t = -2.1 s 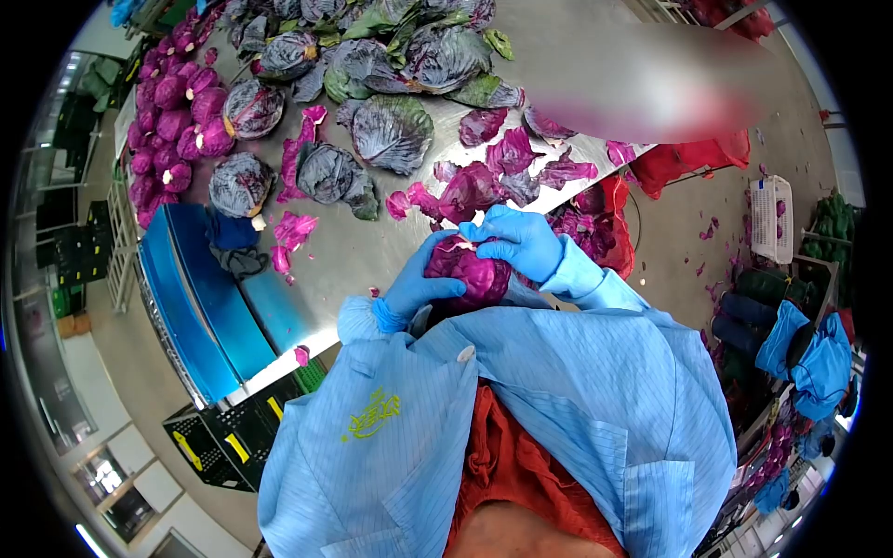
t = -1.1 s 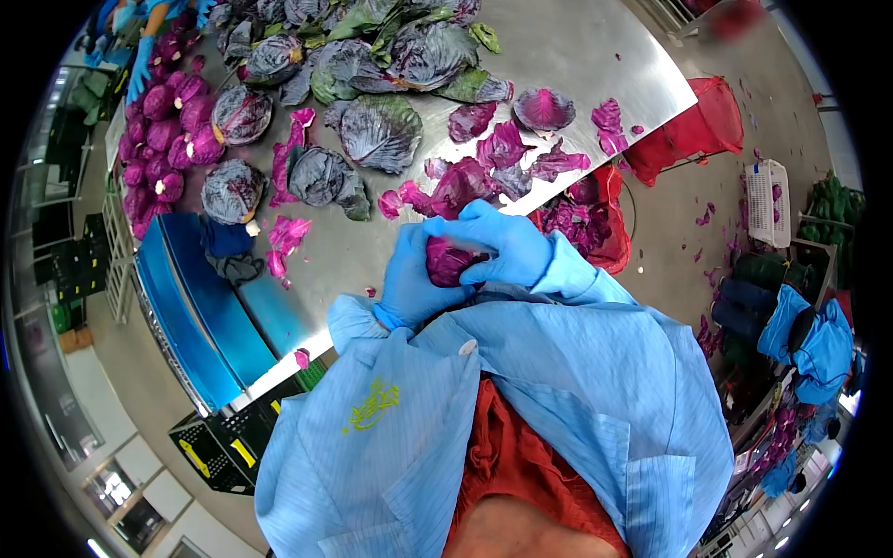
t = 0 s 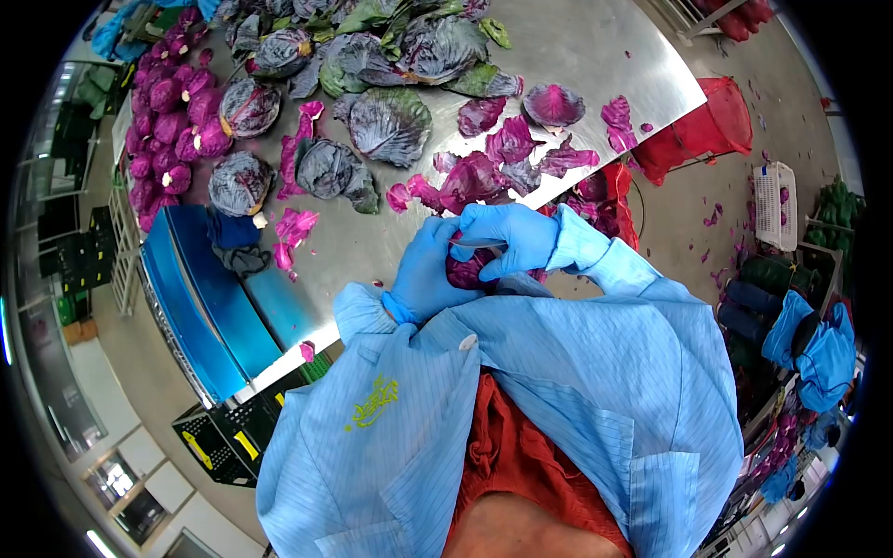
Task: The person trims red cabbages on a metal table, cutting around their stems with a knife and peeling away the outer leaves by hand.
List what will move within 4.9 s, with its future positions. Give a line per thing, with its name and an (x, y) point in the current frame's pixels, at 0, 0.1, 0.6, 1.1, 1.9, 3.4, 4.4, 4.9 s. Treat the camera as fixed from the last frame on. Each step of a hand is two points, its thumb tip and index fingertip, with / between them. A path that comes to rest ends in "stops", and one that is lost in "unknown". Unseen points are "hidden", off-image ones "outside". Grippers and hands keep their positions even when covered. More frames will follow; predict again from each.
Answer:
peeled red cabbage: (467, 264) (467, 264) (453, 257) (460, 256) (450, 254) (453, 255) (454, 253) (431, 258)
curved knife: (483, 244) (482, 243) (548, 194) (517, 213) (468, 222) hidden hidden (538, 199)
left hand: (480, 287)/(467, 223) (479, 289)/(467, 225) (465, 289)/(439, 221) (480, 284)/(446, 217) (470, 282)/(426, 221) (471, 283)/(433, 223) (468, 281)/(430, 219) (408, 279)/(412, 221)
right hand: (489, 278)/(459, 250) (490, 276)/(470, 253) (515, 219)/(525, 222) (497, 240)/(486, 201) (454, 249)/(461, 210) (459, 246)/(461, 236) (476, 212)/(470, 206) (511, 213)/(496, 209)

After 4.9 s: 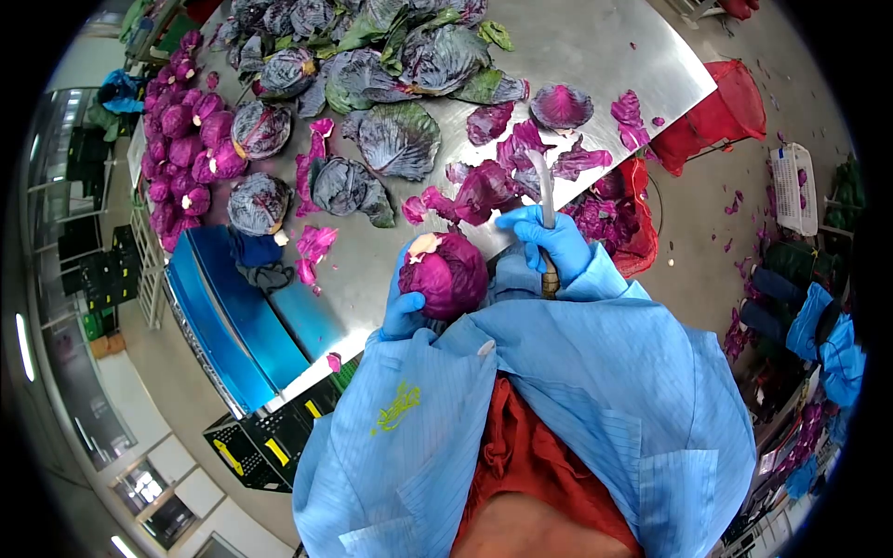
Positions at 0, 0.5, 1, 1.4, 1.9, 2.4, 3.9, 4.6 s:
peeled red cabbage: (444, 275) (444, 284) (459, 290) (463, 294) (466, 294) (467, 296) (466, 293) (457, 269)
curved knife: (547, 209) (471, 226) (469, 259) (475, 265) (482, 270) (483, 277) (519, 209) (480, 247)
left hand: (421, 298)/(425, 238) (402, 285)/(450, 241) (421, 285)/(469, 239) (430, 291)/(475, 242) (440, 295)/(480, 243) (440, 298)/(486, 247) (434, 295)/(478, 245) (475, 287)/(431, 231)
right hand: (521, 225)/(506, 222) (489, 236)/(467, 220) (476, 272)/(484, 247) (482, 281)/(500, 257) (488, 288)/(508, 264) (491, 293)/(509, 266) (514, 238)/(515, 223) (486, 264)/(508, 248)

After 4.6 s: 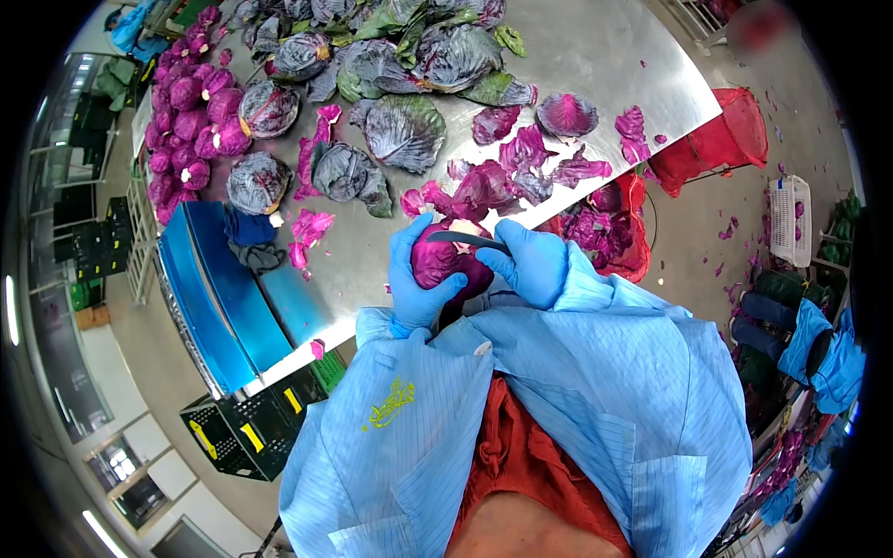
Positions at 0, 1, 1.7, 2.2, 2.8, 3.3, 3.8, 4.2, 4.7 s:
peeled red cabbage: (452, 259) (461, 266) (455, 262) (454, 262) (458, 274) (459, 281) (421, 271) (362, 253) (350, 256)
curved knife: (477, 240) (474, 252) (474, 252) (500, 194) (458, 235) (458, 243) (486, 184) (444, 187) (385, 219)
left hand: (468, 278)/(429, 220) (480, 288)/(441, 229) (476, 288)/(426, 226) (473, 287)/(424, 230) (482, 294)/(438, 240) (484, 303)/(446, 249) (402, 279)/(393, 241) (331, 256)/(362, 228) (315, 264)/(350, 237)
right hand: (482, 257)/(504, 244) (481, 266)/(505, 257) (477, 269)/(498, 260) (496, 223)/(514, 211) (468, 253)/(473, 230) (473, 255)/(479, 241) (484, 215)/(481, 198) (427, 214)/(421, 197) (363, 231)/(349, 218)

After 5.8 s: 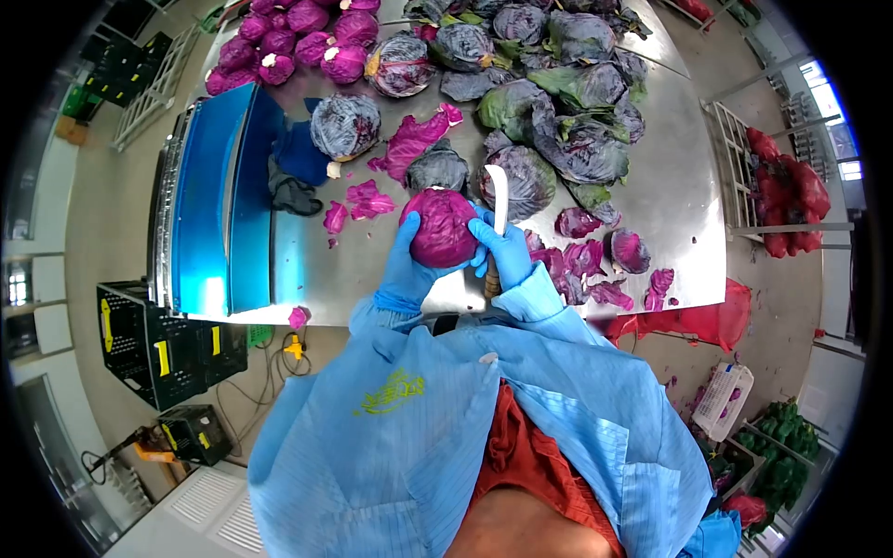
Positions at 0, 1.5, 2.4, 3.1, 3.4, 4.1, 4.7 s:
peeled red cabbage: (440, 229) (505, 251) (532, 256) (503, 263) (513, 264) (525, 277) (520, 287)
curved knife: (500, 220) (580, 250) (572, 273) (554, 257) (567, 253) (575, 279) (567, 299)
left hand: (410, 212)/(449, 209) (463, 226)/(513, 231) (513, 264)/(501, 233) (468, 240)/(513, 240) (475, 240)/(517, 240) (499, 258)/(514, 249) (491, 270)/(507, 258)
right hand: (472, 223)/(467, 212) (555, 251)/(546, 242) (567, 265)/(550, 273) (547, 256)/(523, 287) (557, 256)/(535, 288) (560, 277)/(546, 295) (561, 284)/(541, 308)

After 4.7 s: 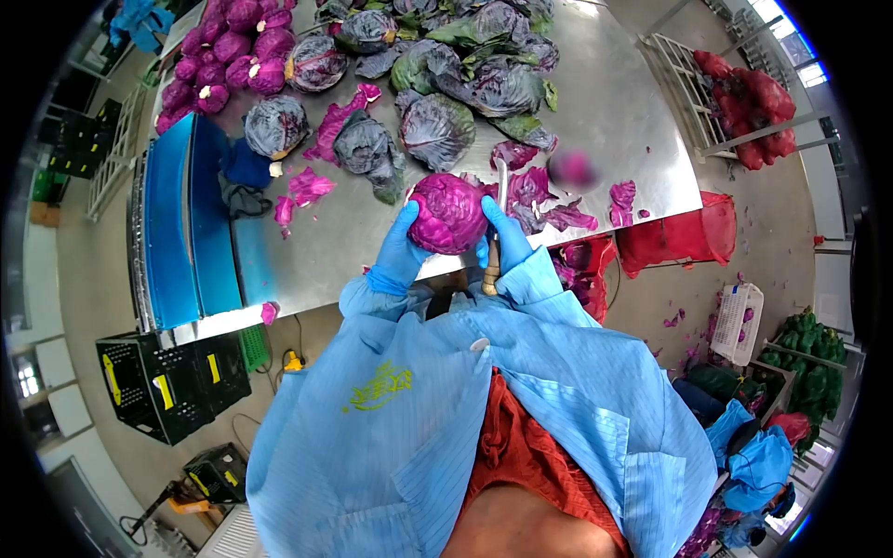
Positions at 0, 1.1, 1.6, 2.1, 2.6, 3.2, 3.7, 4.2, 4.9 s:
peeled red cabbage: (448, 213) (427, 210) (425, 207) (410, 200) (404, 197) (409, 200) (410, 200) (383, 198) (230, 128)
curved knife: (500, 212) (490, 187) (475, 187) (478, 180) (470, 186) (480, 180) (481, 178) (475, 170) (411, 159)
left hand: (412, 202)/(432, 192) (383, 200)/(422, 185) (385, 196)/(418, 182) (364, 189)/(409, 179) (356, 187)/(397, 173) (357, 183)/(403, 176) (362, 186)/(401, 177) (341, 181)/(381, 167) (192, 121)/(202, 108)
right hand: (486, 197)/(477, 230) (463, 195)/(475, 184) (449, 206)/(459, 175) (456, 191)/(454, 179) (451, 179)/(436, 192) (453, 185)/(441, 161) (462, 174)/(442, 162) (451, 173)/(435, 167) (393, 177)/(383, 188)

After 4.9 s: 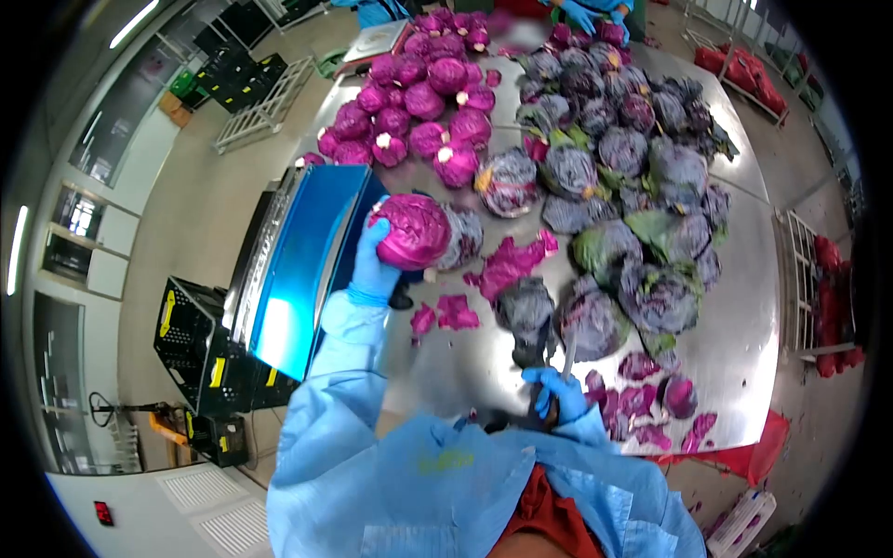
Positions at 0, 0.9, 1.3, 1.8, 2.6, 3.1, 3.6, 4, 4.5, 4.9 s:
peeled red cabbage: (410, 232) (415, 101) (411, 110) stops
curved knife: (567, 365) (527, 350) (531, 363) (592, 416) (712, 404) (688, 465) (672, 432) (549, 394) (499, 341) (539, 287)
dark unpeeled cabbage: (458, 237) (458, 237) (458, 237) (458, 237) (458, 237) (458, 237) (458, 237) (450, 237) (456, 260) (456, 299)
pile of purple cabbage leaves: (631, 410) (631, 410) (631, 410) (631, 410) (644, 411) (674, 457) (627, 479) hidden hidden hidden
bundle of dark outer leaves: (526, 314) (526, 314) (526, 314) (526, 314) (526, 314) (526, 314) (526, 314) (526, 314) (526, 314) (558, 270)
left hand: (380, 223)/(391, 200) (418, 114)/(431, 91) (440, 146)/(446, 112) (472, 402)/(490, 356) (634, 435)/(646, 390) (654, 489)/(683, 459) (567, 388)/(566, 360) (458, 222)/(432, 201) (458, 264)/(448, 216) (461, 330)/(447, 292)
right hand: (545, 376)/(531, 377) (512, 364)/(510, 367) (516, 378)/(517, 381) (575, 428)/(579, 421) (701, 409)/(728, 402) (672, 473)/(691, 454) (657, 443)/(666, 430) (543, 409)/(553, 385) (493, 354)/(500, 335) (520, 299)/(536, 274)

